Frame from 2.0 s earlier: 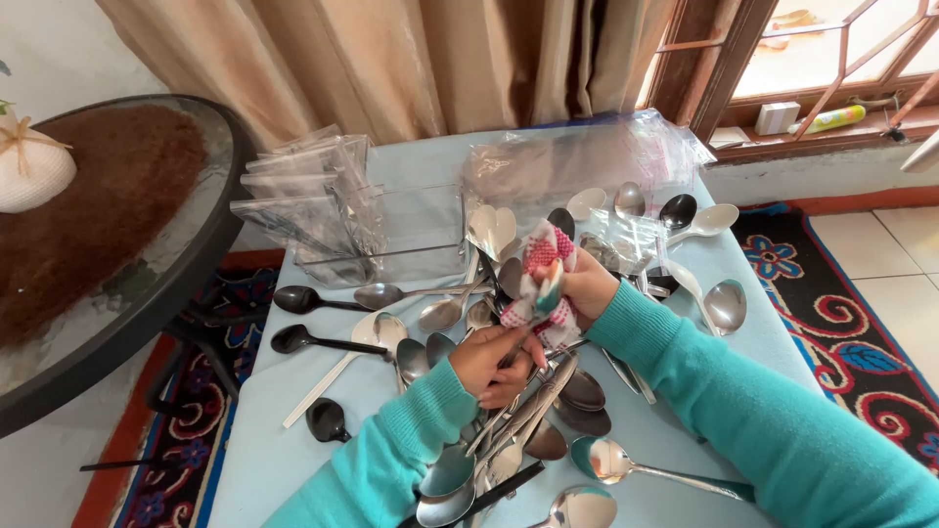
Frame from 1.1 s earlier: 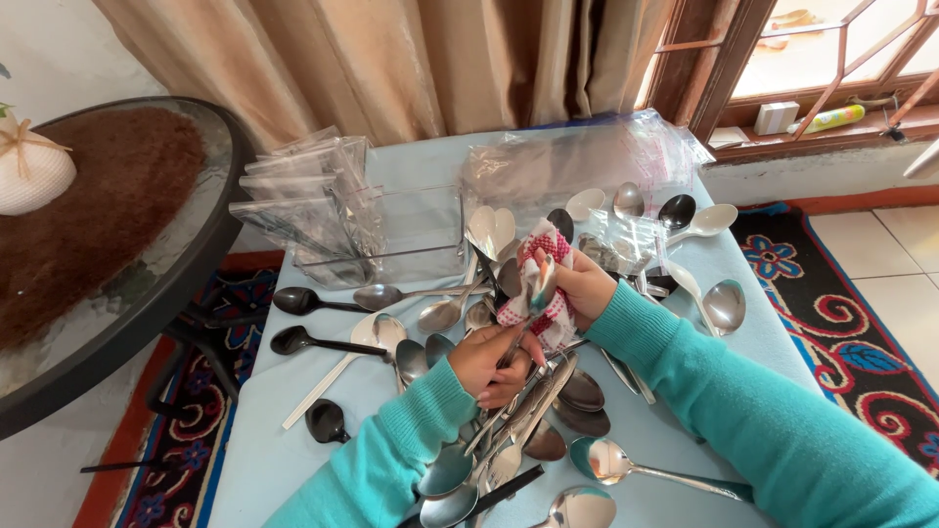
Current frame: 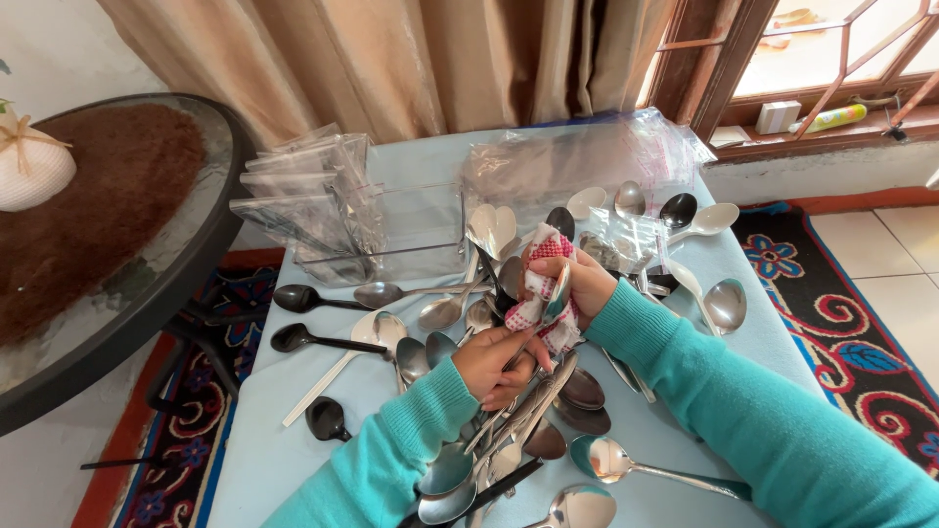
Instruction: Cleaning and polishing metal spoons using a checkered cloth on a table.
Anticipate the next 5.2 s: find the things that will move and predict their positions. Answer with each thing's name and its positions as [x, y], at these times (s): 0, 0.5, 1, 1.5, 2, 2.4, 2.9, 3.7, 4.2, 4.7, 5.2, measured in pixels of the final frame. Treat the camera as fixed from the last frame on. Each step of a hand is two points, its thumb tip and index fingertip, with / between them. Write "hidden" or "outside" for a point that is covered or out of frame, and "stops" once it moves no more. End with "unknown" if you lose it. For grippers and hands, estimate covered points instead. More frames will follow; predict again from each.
red and white checkered cloth: [540, 286] [541, 286] [541, 285] [544, 281] [548, 275] [546, 275] [549, 276] [547, 244] [553, 243] [551, 264] [536, 265]
small bunch of metal spoons: [537, 324] [538, 324] [538, 323] [541, 325] [536, 322] [519, 310] [527, 316] [490, 290] [489, 289] [515, 298] [514, 297]
left hand: [529, 328]/[548, 363] [529, 328]/[549, 362] [529, 328]/[549, 362] [530, 326]/[550, 361] [528, 321]/[549, 357] [517, 315]/[539, 343] [521, 313]/[544, 346] [479, 295]/[515, 308] [491, 294]/[505, 299] [519, 312]/[519, 320] [518, 314]/[520, 324]
right hand: [526, 272]/[528, 266] [527, 271]/[529, 265] [526, 272]/[529, 266] [533, 261]/[534, 266] [543, 240]/[538, 254] [539, 250]/[531, 255] [541, 241]/[540, 254] [600, 208]/[546, 204] [605, 208]/[552, 200] [555, 240]/[535, 224] [517, 278]/[522, 248]

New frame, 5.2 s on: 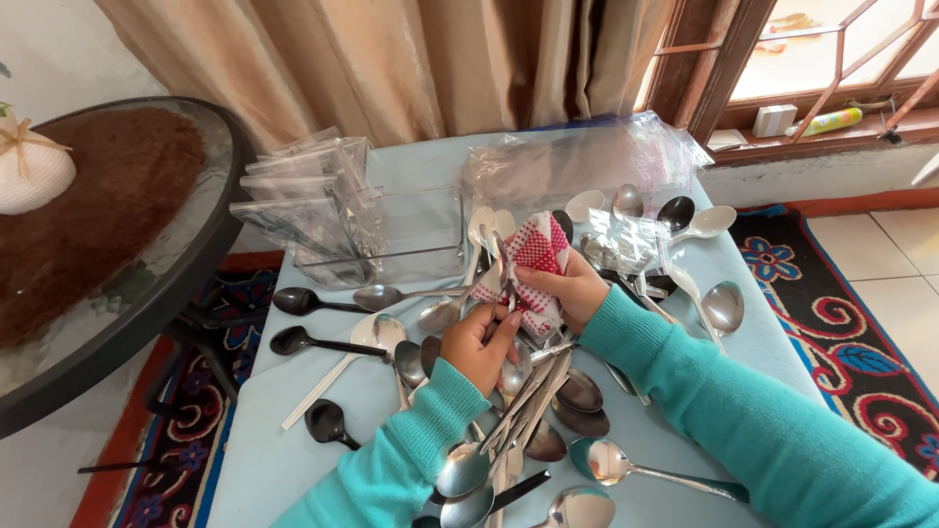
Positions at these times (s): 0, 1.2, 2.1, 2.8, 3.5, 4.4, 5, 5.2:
left hand: [514, 316]/[517, 326] [490, 303]/[516, 329] [494, 299]/[505, 336] [495, 297]/[508, 322] [511, 304]/[519, 319] stops
right hand: [513, 280]/[518, 250] [509, 275]/[514, 249] [541, 229]/[515, 241] [571, 212]/[523, 214] [509, 273]/[518, 237] [520, 251]/[516, 245] [520, 254]/[519, 250] [536, 236]/[523, 243]

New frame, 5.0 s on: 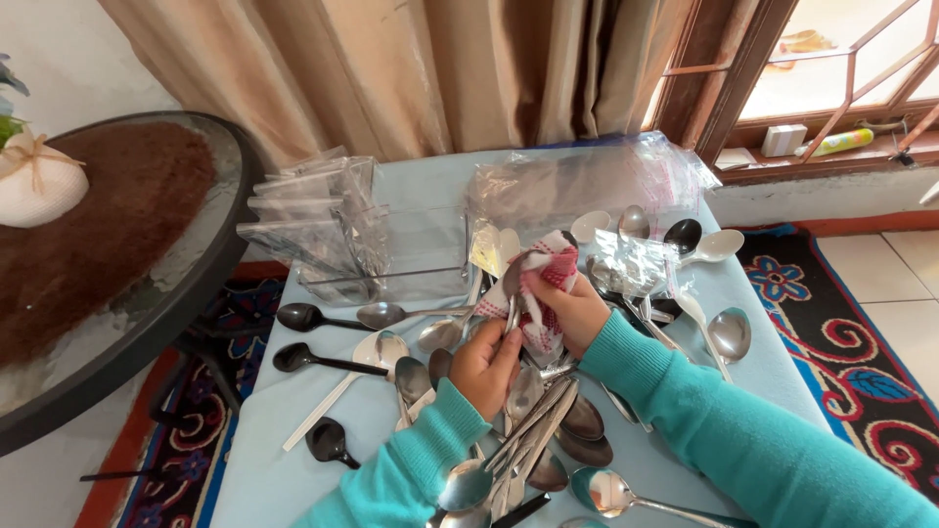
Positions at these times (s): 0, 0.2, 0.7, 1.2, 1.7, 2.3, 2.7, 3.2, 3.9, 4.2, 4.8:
red and white checkered cloth: [538, 286] [545, 281] [549, 282] [575, 253] [562, 261] [552, 264] [551, 263] [564, 268] [563, 269] [552, 264] [560, 268]
small bunch of metal spoons: [512, 314] [515, 307] [507, 295] [512, 274] [526, 300] [520, 298] [521, 293] [530, 292] [529, 293] [520, 292] [529, 292]
left hand: [512, 332]/[524, 348] [511, 328]/[527, 343] [508, 312]/[525, 326] [509, 293]/[521, 303] [530, 314]/[538, 325] [518, 310]/[535, 317] [517, 308]/[535, 316] [523, 311]/[538, 329] [525, 313]/[532, 328] [518, 306]/[534, 318] [523, 313]/[534, 325]
right hand: [524, 275]/[523, 271] [541, 257]/[527, 264] [544, 256]/[529, 258] [609, 226]/[582, 221] [526, 274]/[538, 247] [517, 272]/[529, 253] [530, 275]/[540, 249] [567, 244]/[551, 247] [567, 246]/[550, 250] [530, 277]/[537, 256] [554, 241]/[541, 243]

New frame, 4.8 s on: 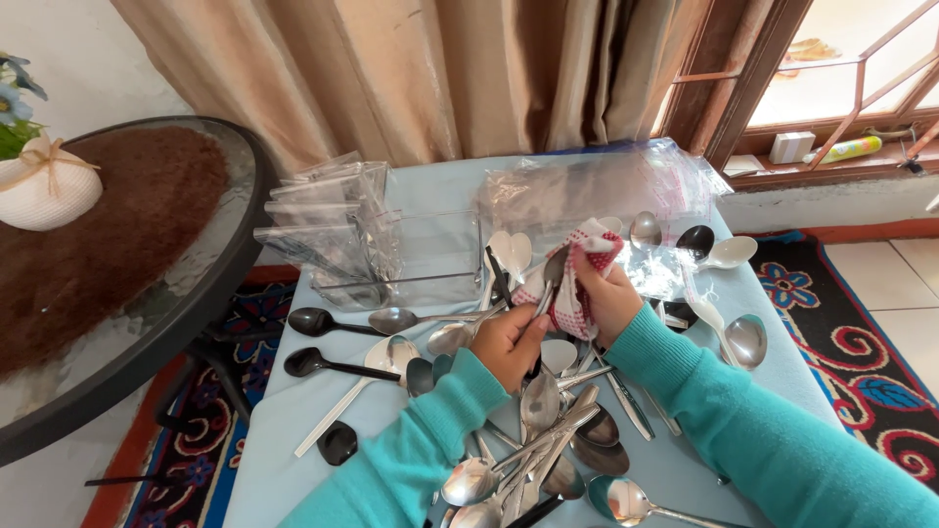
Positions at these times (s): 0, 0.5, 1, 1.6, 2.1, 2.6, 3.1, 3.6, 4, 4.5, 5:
small bunch of metal spoons: [544, 299] [549, 302] [534, 297] [528, 285] [538, 294] [531, 293] [537, 298] [534, 297] [541, 303] [540, 301] [527, 294]
left hand: [538, 320]/[550, 333] [544, 324]/[544, 341] [530, 310]/[547, 321] [518, 302]/[541, 306] [546, 321]/[550, 316] [543, 323]/[549, 321] [547, 325]/[549, 325] [543, 324]/[547, 324] [552, 329]/[551, 324] [544, 325]/[547, 326] [538, 319]/[545, 322]
right hand: [571, 249]/[557, 251] [595, 251]/[571, 255] [539, 281]/[544, 267] [559, 264]/[554, 258] [582, 246]/[567, 259] [541, 279]/[555, 259] [567, 262]/[558, 266] [536, 283]/[549, 263] [591, 247]/[572, 254] [594, 250]/[570, 249] [536, 288]/[541, 265]

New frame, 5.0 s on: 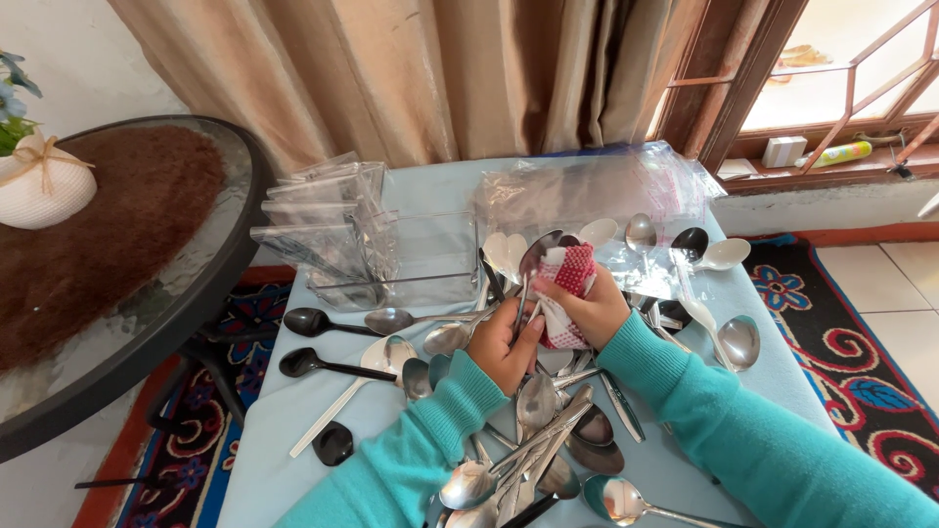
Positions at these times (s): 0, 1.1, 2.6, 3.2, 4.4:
small bunch of metal spoons: [525, 295] [528, 290] [539, 296] [539, 305] [543, 311]
right hand: [534, 289]/[539, 266] [542, 283]/[540, 271] [558, 269]/[560, 266] [553, 270]/[556, 264] [538, 281]/[548, 274]

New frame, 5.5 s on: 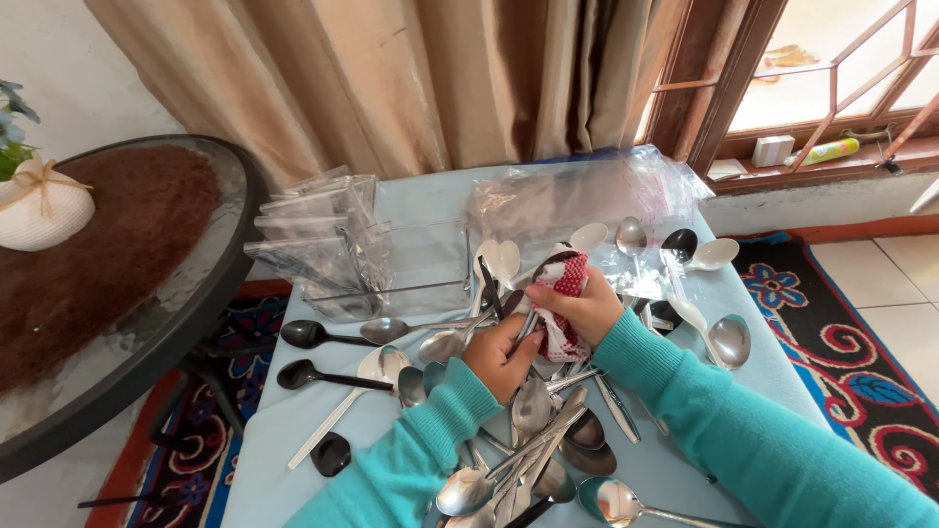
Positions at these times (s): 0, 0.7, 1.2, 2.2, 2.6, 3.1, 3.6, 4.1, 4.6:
small bunch of metal spoons: [530, 317] [533, 309] [531, 315] [529, 317] [539, 307] [527, 299] [515, 291] [530, 299] [520, 294]
left hand: [533, 336]/[541, 341] [532, 336]/[539, 342] [533, 337]/[541, 341] [533, 337]/[541, 345] [535, 339]/[544, 343] [521, 319]/[540, 339] [504, 311]/[526, 329] [528, 324]/[533, 337] [520, 319]/[521, 333]
right hand: [520, 297]/[531, 287] [569, 263]/[544, 267] [531, 281]/[533, 277] [520, 306]/[529, 286] [575, 266]/[548, 278] [540, 282]/[539, 283] [524, 285]/[526, 291] [568, 257]/[544, 267] [555, 276]/[566, 259]

